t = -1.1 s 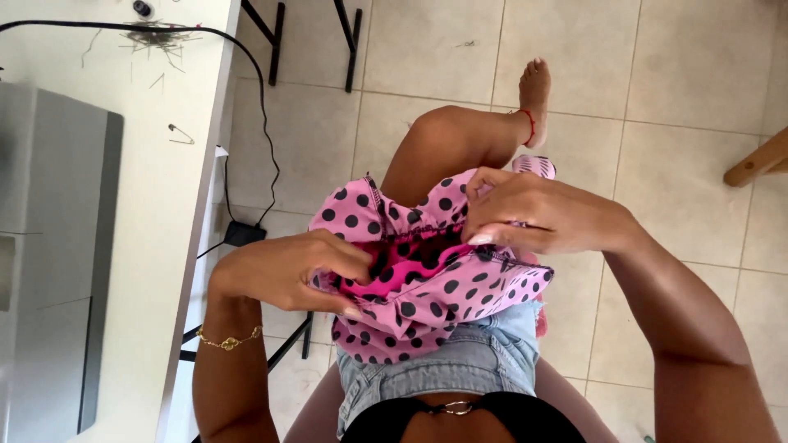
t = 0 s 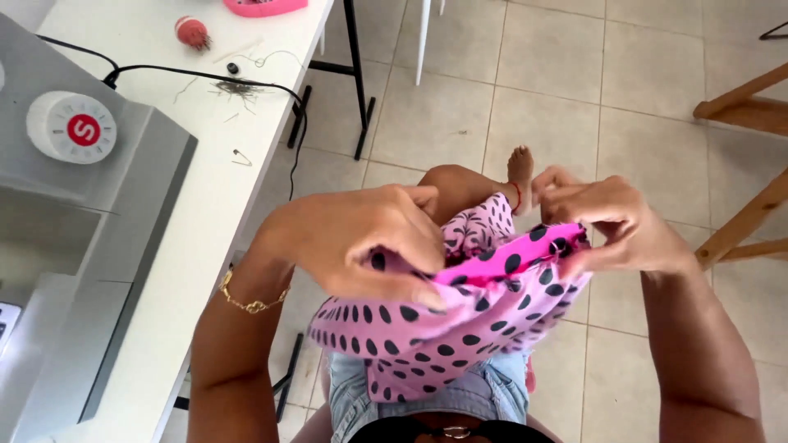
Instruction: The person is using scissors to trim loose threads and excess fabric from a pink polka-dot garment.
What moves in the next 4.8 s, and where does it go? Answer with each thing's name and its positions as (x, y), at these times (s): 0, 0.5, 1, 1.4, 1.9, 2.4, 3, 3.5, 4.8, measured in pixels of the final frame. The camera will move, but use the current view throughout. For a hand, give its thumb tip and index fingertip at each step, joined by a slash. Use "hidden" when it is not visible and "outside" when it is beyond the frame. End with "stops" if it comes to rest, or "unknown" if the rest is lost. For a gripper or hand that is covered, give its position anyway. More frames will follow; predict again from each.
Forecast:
pink polka-dot garment: (446, 308) (613, 200) (684, 139) (531, 196) (490, 336) (363, 419) outside (457, 439) (436, 262)
left hand: (440, 308)/(402, 302) (475, 122)/(499, 149) unknown
right hand: (572, 283)/(546, 243) outside unknown

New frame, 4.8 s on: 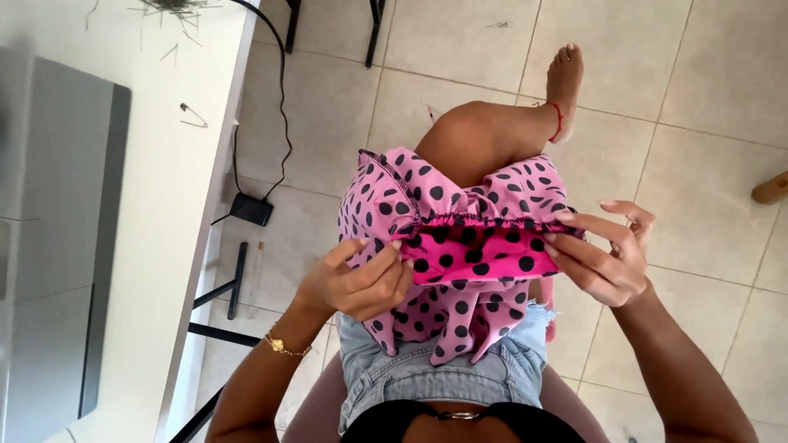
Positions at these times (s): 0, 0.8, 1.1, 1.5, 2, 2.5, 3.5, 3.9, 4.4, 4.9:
pink polka-dot garment: (453, 252) (464, 294) (513, 357) (609, 414) (560, 403) (511, 389) (426, 380) (450, 387) outside (463, 431)
left hand: (404, 268)/(407, 267) (533, 270)/(492, 236) (638, 348)/(564, 290) (672, 428)/(665, 390) (635, 424)/(641, 342) (516, 344)/(488, 331) (274, 374)/(265, 330) (416, 373)/(404, 285) outside (534, 421)/(487, 335)
right hand: (549, 238)/(552, 254) (629, 295)/(589, 252) (688, 410)/(682, 379) outside/(765, 376) (669, 357)/(657, 319) (624, 414)/(618, 340) (499, 306)/(567, 265) (530, 293)/(502, 300) (613, 416)/(578, 365) (589, 390)/(580, 388)

